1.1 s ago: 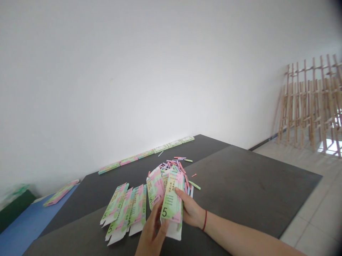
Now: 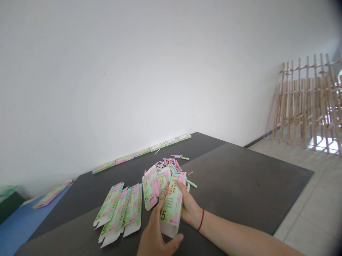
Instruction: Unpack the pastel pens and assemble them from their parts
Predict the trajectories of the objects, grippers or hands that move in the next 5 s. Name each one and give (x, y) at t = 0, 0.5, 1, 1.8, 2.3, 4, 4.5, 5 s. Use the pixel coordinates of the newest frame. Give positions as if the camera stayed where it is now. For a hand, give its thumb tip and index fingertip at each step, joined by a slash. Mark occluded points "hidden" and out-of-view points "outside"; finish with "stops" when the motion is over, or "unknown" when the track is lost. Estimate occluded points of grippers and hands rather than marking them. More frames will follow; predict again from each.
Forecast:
green and pink pen box: (173, 204) (177, 204) (176, 201) (175, 198) (174, 201) hidden hidden (130, 235)
left hand: (175, 234)/(165, 201) (173, 229)/(178, 223) (170, 223)/(166, 217) (167, 220)/(166, 216) (168, 221)/(169, 211) unknown
right hand: (177, 180)/(168, 187) (179, 179)/(169, 186) (180, 178)/(172, 185) (179, 182)/(171, 184) (177, 185)/(169, 188) (166, 197)/(163, 197) (162, 208)/(159, 203) (161, 212)/(159, 198)

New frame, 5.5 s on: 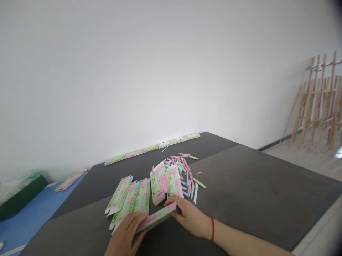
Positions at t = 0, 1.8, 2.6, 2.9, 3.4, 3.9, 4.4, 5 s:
green and pink pen box: (155, 218) (82, 218) (77, 224) stops
green and pink pen box: (119, 195) (119, 195) (125, 189) (177, 192) (187, 191) (180, 189) (176, 196) (183, 193)
left hand: (146, 231)/(148, 217) (92, 215)/(87, 211) (118, 200)/(113, 196) (157, 218)/(161, 194) (175, 215)/(173, 192) (166, 201)/(163, 193) (162, 202)/(163, 194) (165, 199)/(167, 193)
right hand: (175, 215)/(165, 205) (168, 236)/(158, 218) (168, 231)/(159, 211) (173, 200)/(168, 189) (191, 176)/(184, 179) (190, 174)/(186, 170) (176, 225)/(169, 187) (179, 207)/(171, 191)

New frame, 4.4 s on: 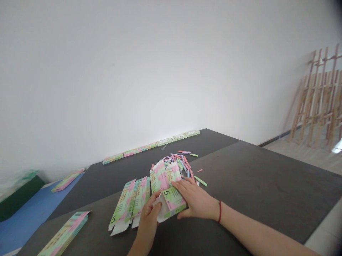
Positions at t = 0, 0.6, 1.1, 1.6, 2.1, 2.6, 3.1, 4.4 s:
green and pink pen box: (177, 196) (183, 194) (182, 197) (182, 196) (182, 195) (182, 200) stops
left hand: (163, 201)/(164, 192) (166, 198)/(167, 192) (156, 196)/(164, 193) (164, 203)/(164, 202) (169, 202)/(162, 192) (167, 203)/(165, 188) (166, 202)/(163, 189) (167, 201)/(167, 190)
right hand: (178, 225)/(170, 186) (180, 206)/(172, 189) (178, 211)/(173, 191) (179, 220)/(172, 189) (180, 220)/(173, 188) (177, 227)/(171, 194) (175, 225)/(172, 195) (176, 220)/(174, 194)

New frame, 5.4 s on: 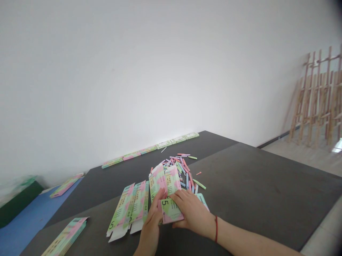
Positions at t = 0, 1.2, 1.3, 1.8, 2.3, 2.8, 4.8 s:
green and pink pen box: (182, 208) (183, 208) (186, 204) (171, 201) (172, 206) (173, 207) (85, 217)
left hand: (162, 208)/(163, 191) (161, 200)/(160, 192) (166, 202)/(164, 195) (151, 198)/(156, 197) (157, 203)/(157, 192) (168, 220)/(164, 195) (124, 217)/(117, 208)
right hand: (174, 233)/(169, 201) (173, 230)/(165, 203) (175, 227)/(165, 200) (176, 217)/(172, 187) (181, 214)/(176, 194) (180, 213)/(175, 196) (141, 199)/(139, 196)

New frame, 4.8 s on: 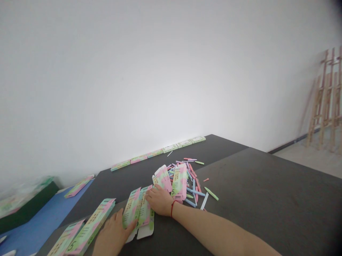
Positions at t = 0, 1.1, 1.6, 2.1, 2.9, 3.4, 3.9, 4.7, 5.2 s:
green and pink pen box: (131, 209) (174, 200) (173, 191) (173, 195) (174, 195) (172, 197) (172, 199) (171, 201) (171, 202)
left hand: (132, 222)/(125, 212) (162, 216)/(171, 191) (155, 194)/(159, 190) (157, 199)/(157, 189) (157, 197)/(154, 187) (154, 198)/(158, 191) (157, 200)/(160, 187) (153, 199)/(152, 186) (156, 196)/(157, 187)
right hand: (148, 204)/(146, 201) (176, 211)/(169, 189) (179, 202)/(174, 183) (178, 209)/(172, 187) (177, 209)/(172, 188) (174, 213)/(171, 191) (174, 216)/(170, 192) (175, 219)/(170, 195) (174, 218)/(169, 194)

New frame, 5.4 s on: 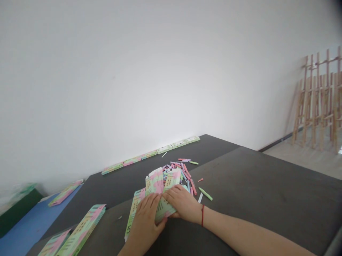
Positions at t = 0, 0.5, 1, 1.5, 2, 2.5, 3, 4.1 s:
green and pink pen box: (165, 206) (119, 197) (132, 200) (105, 217) (67, 241) stops
green and pink pen box: (134, 213) (134, 213) (134, 213) (134, 213) (134, 213) (134, 211) (143, 195) (179, 207)
left hand: (164, 216)/(163, 198) (121, 206)/(114, 200) (125, 217)/(122, 209) (108, 219)/(96, 217) (101, 219)/(97, 212) (133, 227)/(131, 205) (146, 211)/(135, 186) (163, 218)/(159, 199)
right hand: (168, 218)/(162, 197) (167, 209)/(159, 191) (167, 209)/(159, 193) (169, 209)/(159, 194) (168, 211)/(158, 196) (168, 212)/(158, 196) (163, 210)/(160, 190) (178, 220)/(172, 195)

